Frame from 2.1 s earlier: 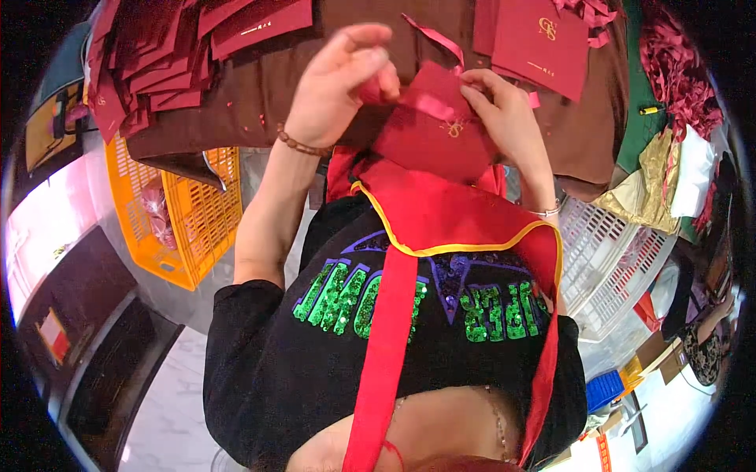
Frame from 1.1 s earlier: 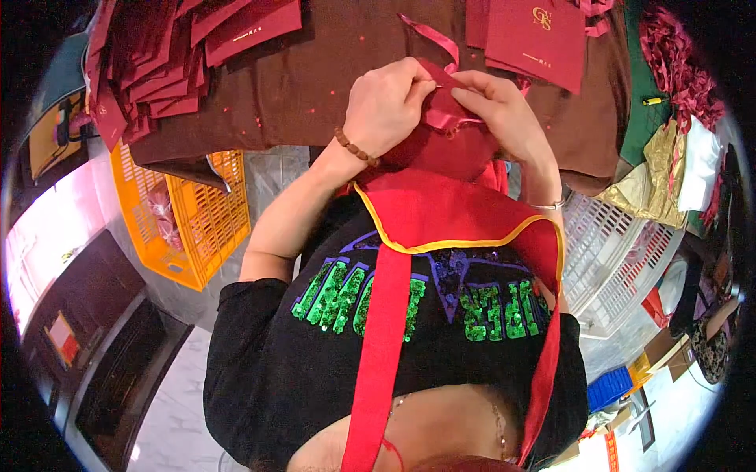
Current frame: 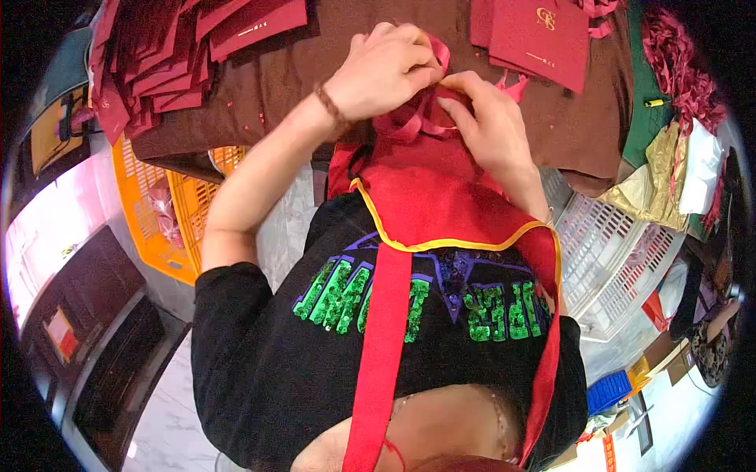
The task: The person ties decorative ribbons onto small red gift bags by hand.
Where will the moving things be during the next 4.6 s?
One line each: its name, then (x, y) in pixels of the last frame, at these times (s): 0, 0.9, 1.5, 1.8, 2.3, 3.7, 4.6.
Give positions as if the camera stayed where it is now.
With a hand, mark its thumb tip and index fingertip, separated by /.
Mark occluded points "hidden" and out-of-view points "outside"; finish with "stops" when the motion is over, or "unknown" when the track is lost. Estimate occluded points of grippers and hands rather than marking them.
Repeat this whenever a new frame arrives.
red gift bag with gold logo: (423, 137) (416, 137) (434, 127) (417, 128) (409, 130) (413, 74) (539, 24)
pink satin ribbon: (413, 118) (417, 98) (425, 111) (397, 115) (411, 84) hidden hidden
left hand: (434, 68)/(431, 62) (450, 25)/(441, 19) (484, 46)/(471, 50) (477, 78)/(456, 72) outside/(449, 3) (394, 98)/(393, 33) unknown
right hand: (447, 100)/(448, 81) (434, 114)/(431, 96) (490, 111)/(510, 90) (463, 123)/(475, 95) (437, 137)/(432, 110) (476, 41)/(468, 26) (531, 75)/(525, 71)

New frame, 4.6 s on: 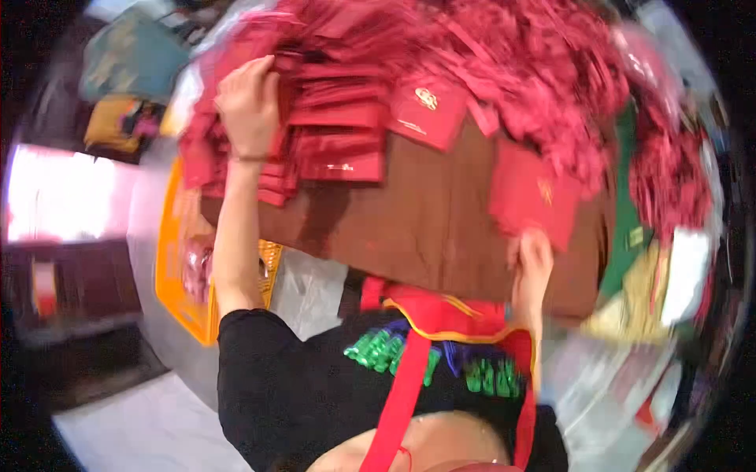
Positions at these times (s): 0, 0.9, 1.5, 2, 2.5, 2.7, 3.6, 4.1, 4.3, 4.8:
red gift bag with gold logo: (537, 198) (547, 201) stops
red gift bag with gold logo: hidden (554, 203) (484, 237) (482, 235) (479, 236) (480, 237) (461, 262) stops
pink satin ribbon: hidden hidden hidden (444, 166) (418, 174) (413, 177) (415, 178) (414, 185) (416, 184) (424, 197)
left hand: (281, 74)/(276, 57) (518, 204)/(514, 177) (527, 106)/(519, 94) (422, 177)/(429, 172) (419, 230)/(426, 213) (424, 234)/(431, 217) (481, 223)/(481, 221) (480, 231)/(479, 228) (480, 223)/(478, 219) (484, 254)/(485, 249)
right hand: (527, 237)/(523, 233) (560, 224)/(592, 216) (497, 265)/(523, 246) (505, 219)/(518, 198) (504, 220)/(517, 198) (507, 222)/(519, 201) (491, 253)/(497, 233) (502, 261)/(505, 250) (504, 253)/(502, 249) (498, 258)/(497, 255)

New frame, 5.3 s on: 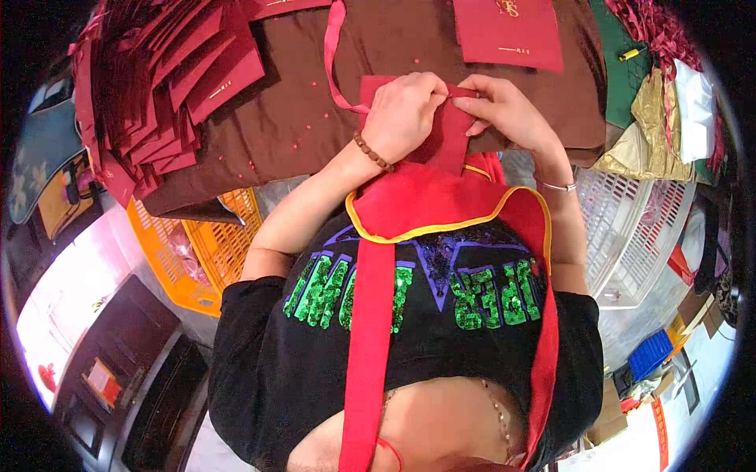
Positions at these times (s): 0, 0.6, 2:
pink satin ribbon: (330, 68) (329, 68) (347, 83)
right hand: (457, 101)/(453, 99) (463, 96)/(455, 96) (459, 116)/(460, 102)

